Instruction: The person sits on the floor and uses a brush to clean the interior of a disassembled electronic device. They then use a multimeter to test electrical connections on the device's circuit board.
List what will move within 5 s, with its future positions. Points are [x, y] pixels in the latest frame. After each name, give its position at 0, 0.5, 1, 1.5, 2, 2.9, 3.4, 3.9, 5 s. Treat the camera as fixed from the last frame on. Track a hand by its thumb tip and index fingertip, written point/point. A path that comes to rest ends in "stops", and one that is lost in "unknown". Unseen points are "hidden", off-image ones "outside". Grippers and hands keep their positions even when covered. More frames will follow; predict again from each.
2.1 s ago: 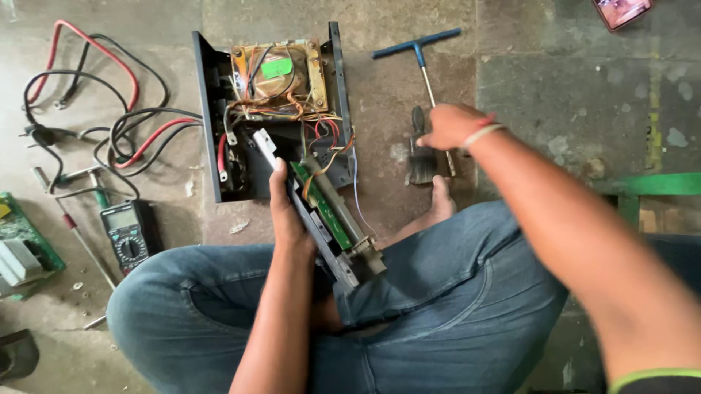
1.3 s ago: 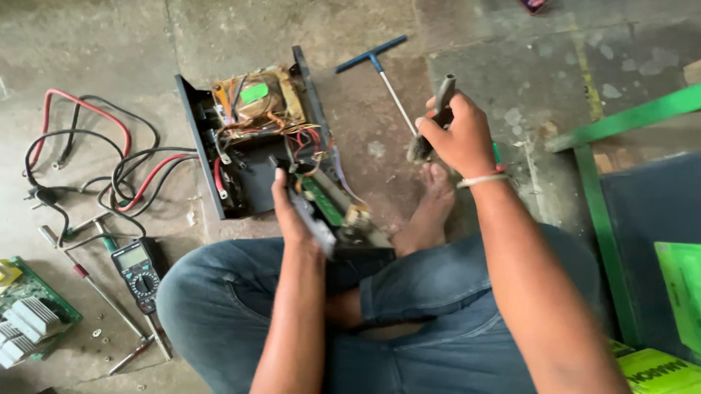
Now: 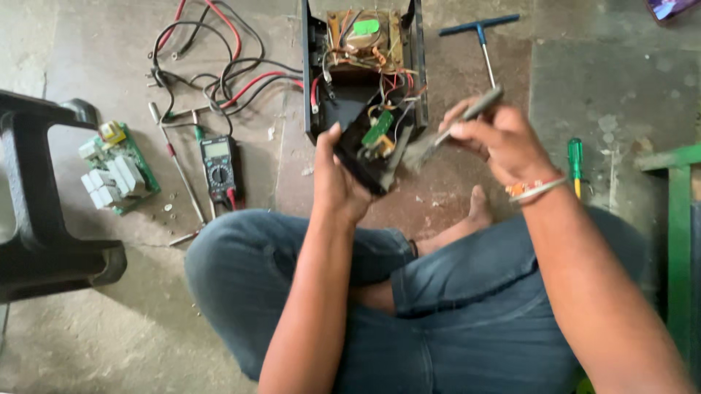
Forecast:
black front panel with green circuit board: [375, 140] [381, 135] [380, 141] [377, 135] [379, 138] [377, 134] [373, 136] [367, 133] [360, 139]
paint brush with grey handle: [452, 128] [426, 157] [434, 164] [433, 167] [462, 142] [445, 180] [441, 164] [425, 182] [416, 146]
left hand: [333, 124]/[371, 120] [352, 156]/[375, 140] [371, 166]/[372, 143] [366, 167]/[369, 139] [369, 164]/[372, 140] [362, 161]/[369, 137] [356, 161]/[365, 136] [349, 155]/[366, 134] [336, 141]/[355, 124]
right hand: [458, 125]/[454, 115] [432, 158]/[424, 149] [438, 167]/[436, 151] [439, 175]/[438, 155] [465, 161]/[469, 144] [463, 192]/[459, 187] [452, 183]/[445, 183] [440, 193]/[441, 190] [416, 152]/[406, 141]

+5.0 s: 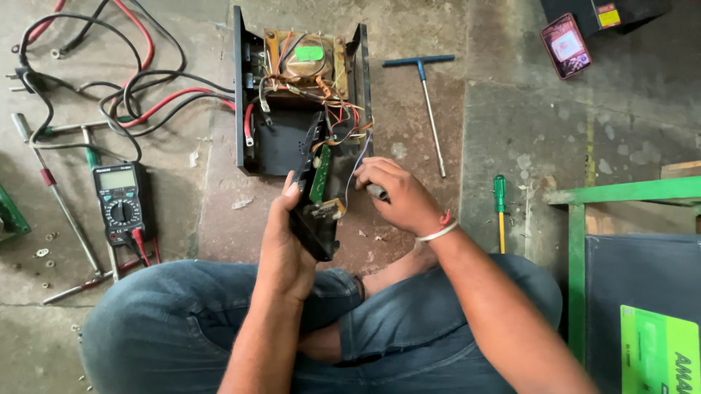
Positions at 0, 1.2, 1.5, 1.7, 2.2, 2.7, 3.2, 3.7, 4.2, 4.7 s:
black front panel with green circuit board: [318, 184] [330, 181] [350, 183] [364, 180] [358, 176] [359, 181] [361, 186] [332, 190] [339, 253] [389, 40]
paint brush with grey handle: [370, 188] [367, 171] [438, 129] [423, 138] [413, 137] [402, 141] [451, 152] [481, 182] [489, 181] [567, 38]
left hand: [292, 188]/[309, 166] [333, 204]/[316, 170] [392, 224]/[349, 195] [418, 238]/[365, 200] [415, 238]/[362, 196] [417, 243]/[365, 193] [418, 266]/[364, 198] [314, 276]/[345, 227] [341, 372]/[332, 290] [314, 209]/[323, 105]
right hand: [370, 194]/[361, 183] [374, 180]/[367, 171] [442, 126]/[436, 118] [399, 121]/[399, 126] [397, 131]/[393, 128] [387, 134]/[384, 119] [433, 125]/[419, 118] [494, 148]/[482, 144] [499, 159]/[492, 150] [562, 75]/[600, 31]

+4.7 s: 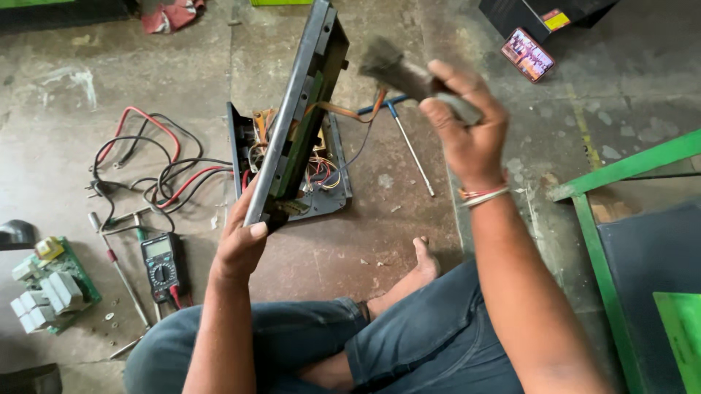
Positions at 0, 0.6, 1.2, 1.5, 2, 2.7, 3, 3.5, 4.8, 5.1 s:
black front panel with green circuit board: [301, 115] [352, 120] [342, 99] [341, 105] [294, 103] [303, 102] [310, 110] [329, 115] [339, 125] [330, 128]
paint brush with grey handle: [416, 81] [418, 101] [369, 151] [392, 125] [407, 134] [336, 175] [388, 151] [395, 126] [380, 171] [371, 183]
left hand: [260, 230]/[279, 164] [315, 191]/[327, 141] [312, 184]/[322, 135] [307, 184]/[321, 135] [274, 164]/[298, 140] [284, 165]/[302, 135] [267, 158]/[299, 137] [269, 157]/[313, 140] [295, 149]/[337, 146] [289, 145]/[334, 142]
right hand: [424, 105]/[438, 70] [419, 100]/[423, 86] [377, 140]/[376, 134] [398, 118]/[397, 111] [421, 123]/[416, 118] [341, 179]/[334, 160] [388, 154]/[385, 134] [401, 134]/[399, 115] [353, 167]/[358, 162] [348, 177]/[349, 175]

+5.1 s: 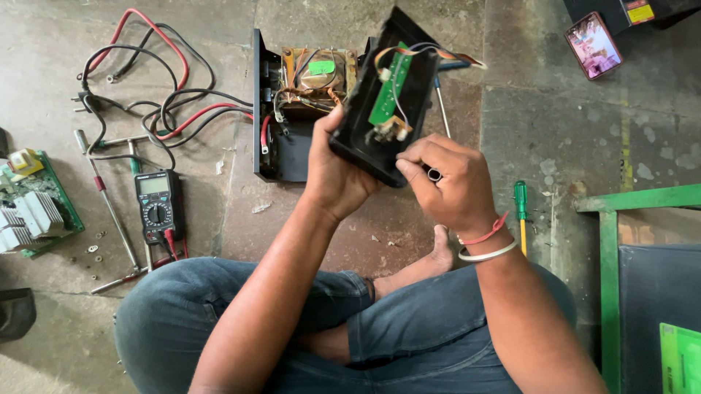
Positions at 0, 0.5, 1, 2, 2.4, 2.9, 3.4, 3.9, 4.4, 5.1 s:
black front panel with green circuit board: [388, 94] [405, 87] [404, 80] [442, 89] [442, 91] [443, 86] [436, 89] [439, 92] [429, 89] [411, 91]
paint brush with grey handle: [432, 174] [438, 165] [445, 170] [426, 215] [431, 208] [437, 204] [429, 205] [430, 202] [464, 188] [464, 185]
left hand: [334, 108]/[388, 113] [324, 110]/[387, 109] [321, 118]/[385, 114] [291, 145]/[354, 123] [299, 144]/[360, 133] [306, 139]/[369, 135] [297, 138]/[361, 128] [302, 142]/[367, 132] [325, 127]/[381, 120] [324, 129]/[381, 125]
right hand: [404, 161]/[406, 160] [407, 152]/[410, 137] [402, 146]/[413, 139] [377, 201]/[384, 184] [379, 196]/[393, 186] [388, 196]/[402, 191] [378, 200]/[388, 182] [381, 199]/[397, 190] [416, 171]/[433, 166] [417, 167]/[434, 160]

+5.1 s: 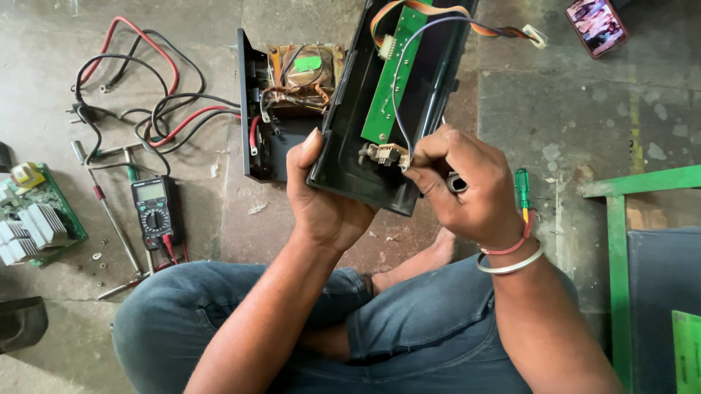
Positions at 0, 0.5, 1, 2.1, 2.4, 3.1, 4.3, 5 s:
black front panel with green circuit board: [396, 88] [394, 84] [400, 80] [371, 77] [353, 89] [318, 6] [345, 32] [420, 96]
paint brush with grey handle: [456, 184] [463, 173] [468, 172] [464, 157] [479, 175] [481, 177] [423, 145] [548, 73]
left hand: [308, 132]/[368, 124] [312, 136]/[378, 126] [314, 130]/[383, 125] [260, 125]/[334, 99] [318, 200]/[335, 78] [286, 194]/[305, 58] [311, 132]/[335, 81] [336, 201]/[367, 122]
right hand: [406, 168]/[423, 159] [419, 156]/[436, 141] [417, 153]/[431, 148] [430, 160]/[437, 155] [466, 153]/[456, 131] [566, 166]/[550, 155] [418, 176]/[422, 173] [561, 83]/[577, 80]

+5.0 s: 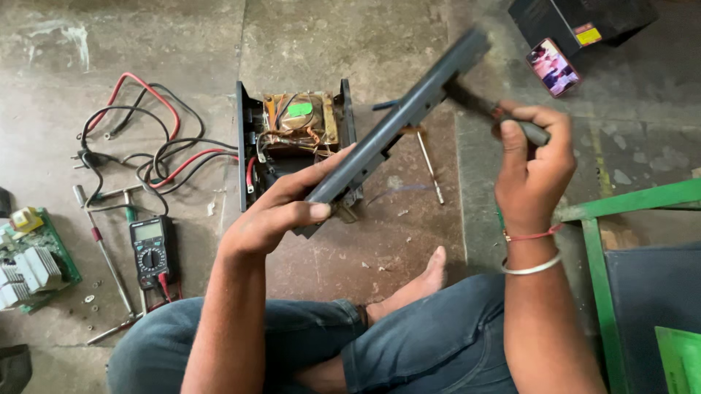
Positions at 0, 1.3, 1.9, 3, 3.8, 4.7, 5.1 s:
black front panel with green circuit board: [394, 129] [372, 116] [405, 121] [422, 127] [417, 123] [425, 118] [409, 119]
paint brush with grey handle: [495, 112] [487, 114] [428, 194] [434, 192] [437, 188] [431, 202] [429, 203]
left hand: [328, 217]/[353, 153] [288, 151]/[338, 142] [335, 178]/[370, 152] [350, 188]/[388, 161] [349, 186]/[388, 151] [361, 202]/[391, 148] [353, 195]/[383, 142]
right hand: [506, 119]/[518, 116] [524, 121]/[532, 115] [400, 168]/[406, 153] [405, 172]/[410, 168] [405, 167]/[413, 154] [408, 174]/[417, 169] [408, 178]/[416, 174]

